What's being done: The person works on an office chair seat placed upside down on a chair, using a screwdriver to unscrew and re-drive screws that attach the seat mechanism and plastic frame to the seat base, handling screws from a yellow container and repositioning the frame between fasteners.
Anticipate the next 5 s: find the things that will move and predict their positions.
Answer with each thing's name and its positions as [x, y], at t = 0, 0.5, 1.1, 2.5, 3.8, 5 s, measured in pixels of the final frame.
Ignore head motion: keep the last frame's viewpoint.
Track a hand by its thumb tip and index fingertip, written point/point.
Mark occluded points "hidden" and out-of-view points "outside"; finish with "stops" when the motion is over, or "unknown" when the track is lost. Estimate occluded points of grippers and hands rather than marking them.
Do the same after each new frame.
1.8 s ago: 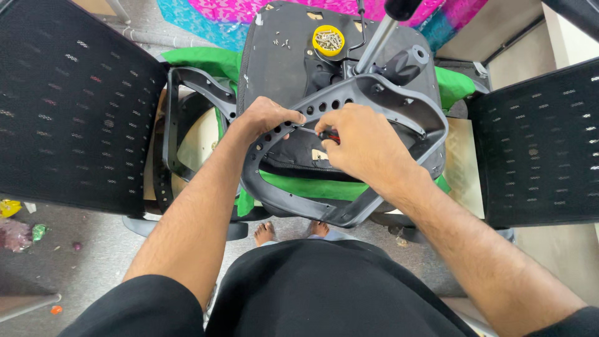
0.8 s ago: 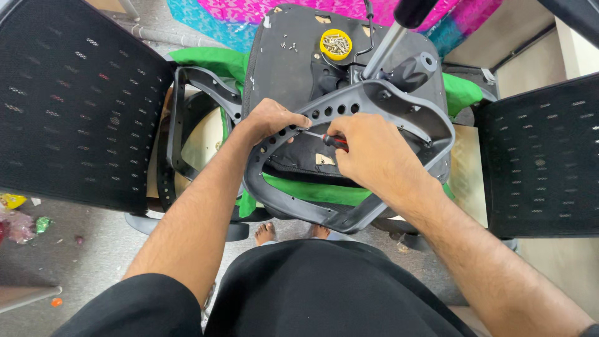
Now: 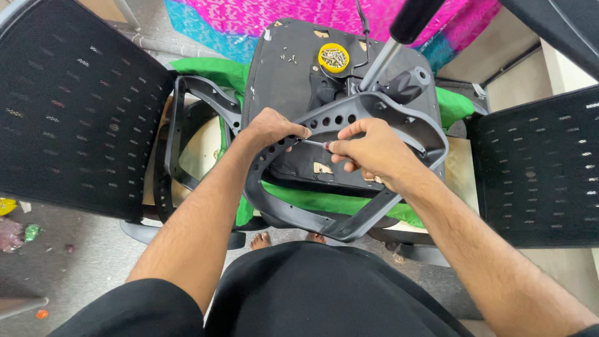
red and black screwdriver: [327, 146] [327, 147] [329, 147] [325, 149] [325, 147] [360, 161]
left hand: [307, 136]/[293, 141] [307, 135]/[292, 140] [308, 136]/[293, 140] [307, 136]/[292, 142] [309, 133]/[294, 137] [310, 118]/[299, 106]
right hand: [335, 149]/[340, 145] [338, 159]/[331, 145] [337, 160]/[338, 142] [328, 155]/[329, 148] [328, 160]/[321, 144] [353, 173]/[360, 153]

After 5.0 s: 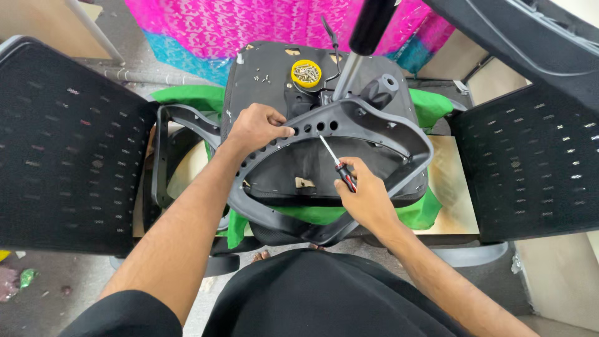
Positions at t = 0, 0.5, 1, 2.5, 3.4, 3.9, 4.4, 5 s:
red and black screwdriver: [343, 170] [342, 170] [341, 169] [349, 151] [368, 157] [372, 157] [366, 160] [351, 148]
grey plastic armrest frame with holes: [328, 120] [324, 122] [324, 122] [324, 122] [324, 122] [328, 124] [328, 123] [322, 131]
left hand: [291, 133]/[281, 123] [268, 81]/[268, 78] [270, 80]/[269, 78] [312, 129]/[315, 126] [348, 162]/[347, 161] [343, 116]/[313, 123] [339, 132]/[320, 127] [328, 136]/[317, 136]
right hand: [336, 183]/[342, 163] [342, 183]/[339, 161] [341, 181]/[338, 160] [336, 160]/[341, 154] [359, 162]/[356, 164] [361, 160]/[360, 164] [353, 159]/[353, 161] [339, 148]/[339, 151]

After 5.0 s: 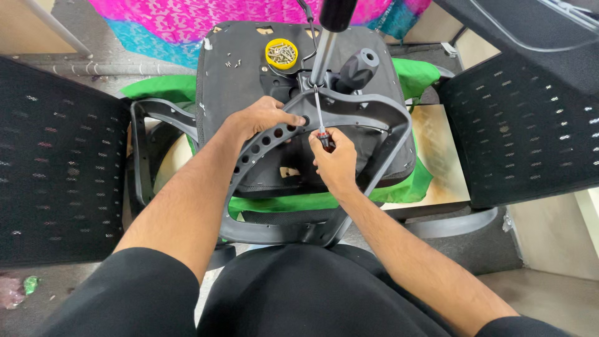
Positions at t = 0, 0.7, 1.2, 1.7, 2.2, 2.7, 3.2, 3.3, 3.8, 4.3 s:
red and black screwdriver: [324, 135] [313, 130] [314, 129] [321, 137] [349, 144] [348, 135] [340, 126] [340, 126] [337, 111] [324, 107]
left hand: [301, 124]/[291, 124] [298, 128]/[292, 124] [299, 129]/[291, 124] [300, 127]/[286, 116] [302, 137]/[302, 129] [303, 136]/[304, 133] [302, 137]/[302, 133] [302, 137]/[303, 133] [302, 138]/[303, 132] [289, 133]/[302, 125]
right hand: [311, 136]/[313, 139] [305, 132]/[310, 135] [303, 134]/[307, 139] [318, 151]/[322, 122] [347, 155]/[357, 139] [343, 144]/[363, 119] [333, 135]/[350, 110] [332, 134]/[350, 108] [320, 120]/[339, 85] [316, 118]/[331, 94]

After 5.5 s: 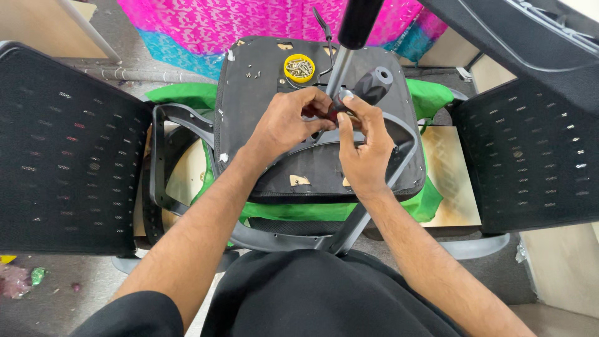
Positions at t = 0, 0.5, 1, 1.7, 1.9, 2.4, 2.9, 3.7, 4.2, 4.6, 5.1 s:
red and black screwdriver: [333, 112] [338, 108] [344, 105] [346, 104] [344, 105] [345, 110] [345, 114] [338, 112] [330, 111] [329, 111] [334, 109]
left hand: [332, 125]/[331, 104] [335, 124]/[335, 101] [337, 119]/[335, 102] [341, 121]/[337, 94] [340, 122]/[334, 101] [336, 125]/[344, 109] [333, 125]/[338, 113] [331, 129]/[334, 114] [325, 126]/[332, 112] [328, 123]/[334, 113] [321, 128]/[329, 116]
right hand: [341, 117]/[350, 100] [343, 115]/[352, 98] [345, 116]/[360, 98] [341, 111]/[360, 95] [341, 112]/[357, 95] [339, 118]/[356, 101] [339, 123]/[356, 103] [339, 122]/[346, 101] [329, 122]/[333, 101] [324, 119]/[335, 97] [326, 117]/[337, 96]

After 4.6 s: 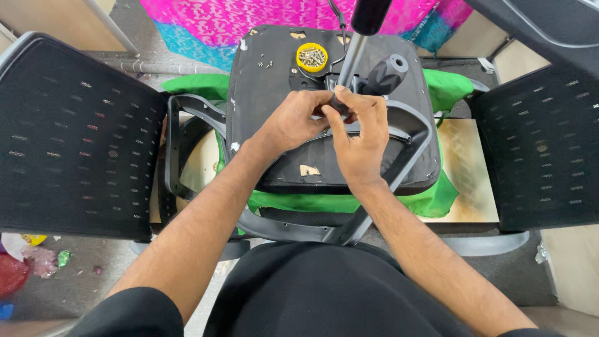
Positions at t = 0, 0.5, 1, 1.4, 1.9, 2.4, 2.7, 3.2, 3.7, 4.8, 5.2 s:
red and black screwdriver: [336, 104] [341, 101] [345, 99] [355, 109] [446, 131] [409, 142] [408, 140] [416, 143] [420, 137] [422, 134] [423, 134]
grey plastic armrest frame with holes: [320, 134] [317, 135] [316, 130] [317, 127] [318, 122] [291, 114] [294, 113] [293, 114] [296, 110] [295, 107] [296, 105]
left hand: [334, 116]/[341, 106] [327, 121]/[336, 109] [336, 115]/[342, 100] [332, 113]/[339, 103] [292, 150]/[291, 114] [261, 138]/[264, 102] [297, 138]/[292, 118] [345, 139]/[347, 142] [348, 131]/[354, 135] [350, 130]/[356, 131] [352, 130]/[359, 132]
right hand: [331, 111]/[342, 89] [333, 110]/[344, 88] [342, 110]/[352, 86] [340, 116]/[370, 85] [431, 123]/[458, 104] [384, 143]/[404, 130] [384, 140]/[403, 146] [390, 137]/[402, 141] [393, 130]/[405, 135] stops

